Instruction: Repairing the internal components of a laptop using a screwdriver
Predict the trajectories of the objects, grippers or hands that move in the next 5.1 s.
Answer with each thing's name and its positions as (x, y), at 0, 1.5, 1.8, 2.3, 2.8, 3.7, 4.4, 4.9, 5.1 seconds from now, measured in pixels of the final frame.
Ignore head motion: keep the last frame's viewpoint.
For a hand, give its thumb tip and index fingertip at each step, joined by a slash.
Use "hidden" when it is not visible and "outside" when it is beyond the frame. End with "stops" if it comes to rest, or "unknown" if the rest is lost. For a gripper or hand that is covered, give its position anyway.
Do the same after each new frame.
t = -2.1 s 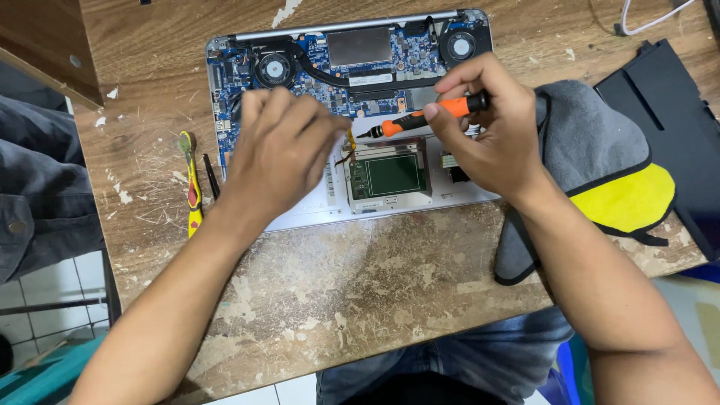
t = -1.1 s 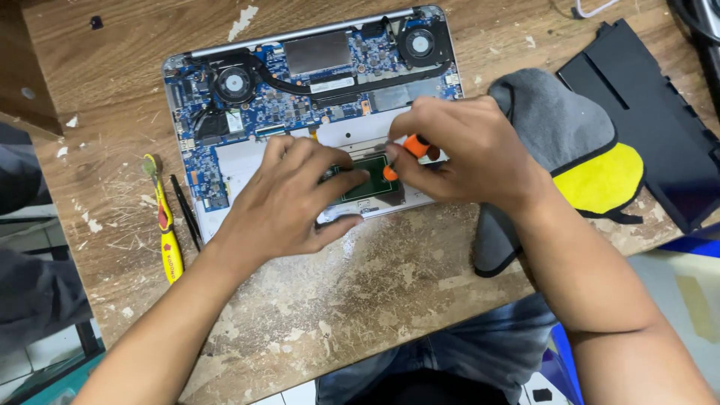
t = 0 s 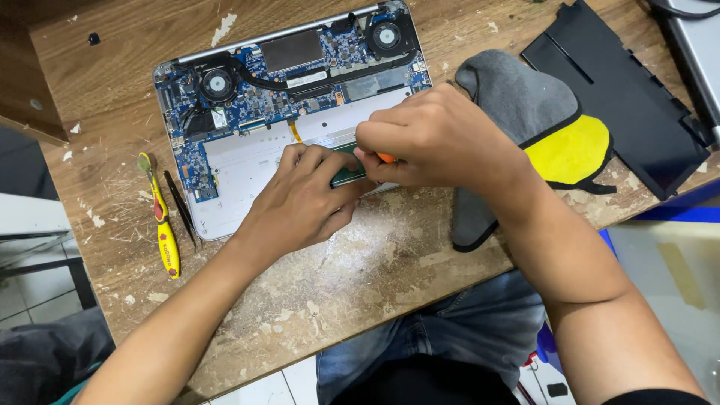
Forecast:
orange and black screwdriver: (384, 158) (388, 160) (386, 164) (382, 159) (385, 162) (389, 150) (389, 159) (396, 149) (393, 151)
left hand: (355, 196)/(368, 184) (363, 197)/(366, 193) (365, 199)/(369, 190) (367, 197)/(371, 187) (366, 190)/(372, 181) (368, 186)/(368, 180) (369, 188)/(368, 181) (366, 186)/(370, 175) (363, 183)/(369, 179)
right hand: (365, 138)/(396, 146) (342, 157)/(410, 154) (347, 165)/(403, 151) (357, 163)/(387, 143) (364, 172)/(374, 162) (362, 166)/(402, 132) (397, 166)/(378, 162) (382, 158)/(395, 142) (396, 155)/(383, 140)

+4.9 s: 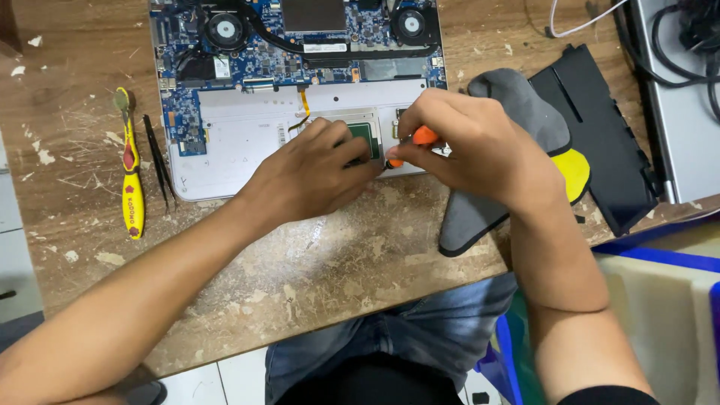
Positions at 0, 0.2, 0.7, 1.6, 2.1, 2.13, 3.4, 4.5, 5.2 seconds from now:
right hand: (397, 150)/(416, 136) (413, 150)/(406, 132) (410, 153)/(413, 146) (392, 142)/(426, 125) (393, 155)/(405, 123) (391, 155)/(408, 125) (400, 155)/(409, 141) (389, 146)/(414, 131) (397, 150)/(399, 137)

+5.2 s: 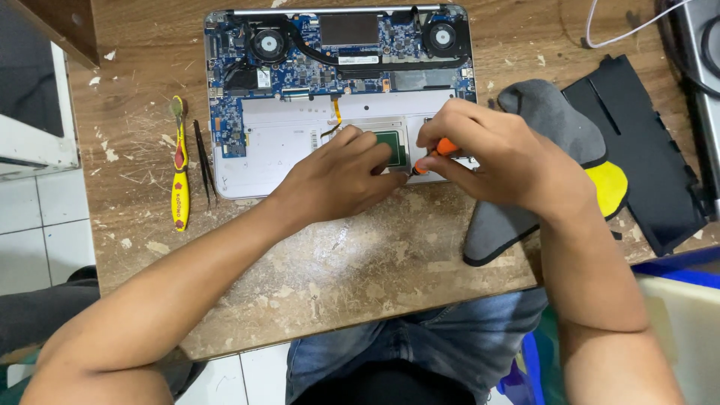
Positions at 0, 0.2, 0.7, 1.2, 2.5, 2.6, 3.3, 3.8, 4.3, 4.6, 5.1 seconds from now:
right hand: (423, 157)/(426, 144) (425, 163)/(430, 132) (436, 154)/(436, 149) (425, 155)/(434, 135) (429, 148)/(437, 148) (435, 149)/(439, 146) (431, 148)/(460, 146) (429, 157)/(447, 131) (431, 155)/(436, 126) (433, 143)/(442, 137) (425, 155)/(440, 130)

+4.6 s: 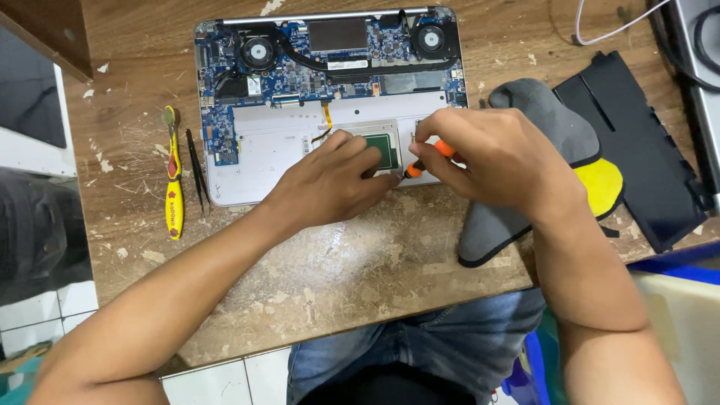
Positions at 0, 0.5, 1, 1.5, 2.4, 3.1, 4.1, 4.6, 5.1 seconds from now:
right hand: (422, 146)/(430, 140) (415, 158)/(428, 132) (415, 152)/(424, 128) (432, 155)/(430, 147) (419, 144)/(451, 144) (429, 147)/(428, 141) (416, 153)/(426, 130) (436, 151)/(432, 146) (431, 151)/(430, 144)

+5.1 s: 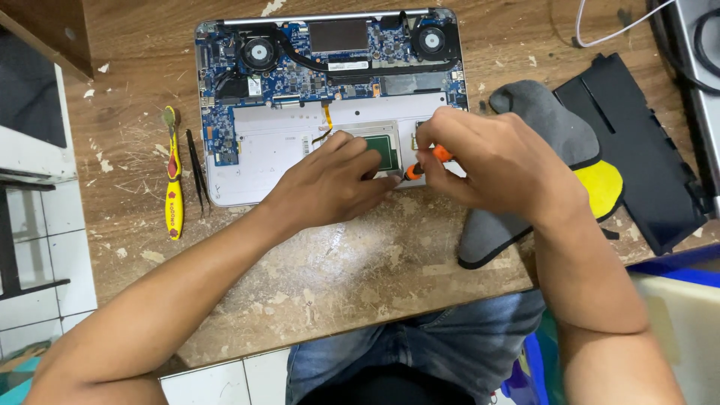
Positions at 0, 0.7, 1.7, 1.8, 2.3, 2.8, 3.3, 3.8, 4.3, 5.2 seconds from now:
left hand: (391, 191)/(392, 180) (389, 184)/(388, 179) (391, 183)/(382, 181) (389, 184)/(391, 178) (388, 185)/(391, 178) (392, 187)/(383, 182) (393, 186)/(377, 183) (389, 183)/(390, 179) (392, 187)/(376, 185) (392, 188)/(378, 181)
right hand: (432, 153)/(431, 146) (421, 156)/(418, 147) (431, 153)/(421, 139) (422, 155)/(427, 138) (424, 146)/(426, 137) (437, 158)/(424, 143) (427, 158)/(424, 143) (433, 158)/(426, 148) (432, 143)/(428, 144) (424, 150)/(415, 143)

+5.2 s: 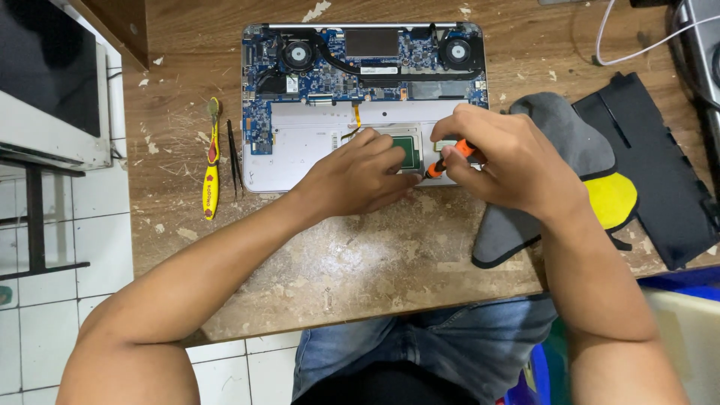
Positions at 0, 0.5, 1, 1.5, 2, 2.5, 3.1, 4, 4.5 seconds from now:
right hand: (449, 148)/(442, 140) (445, 143)/(441, 132) (442, 143)/(446, 134) (453, 147)/(448, 136) (433, 151)/(452, 139) (456, 148)/(456, 144) (456, 153)/(455, 150) (457, 170)/(446, 158) (440, 165)/(450, 144)

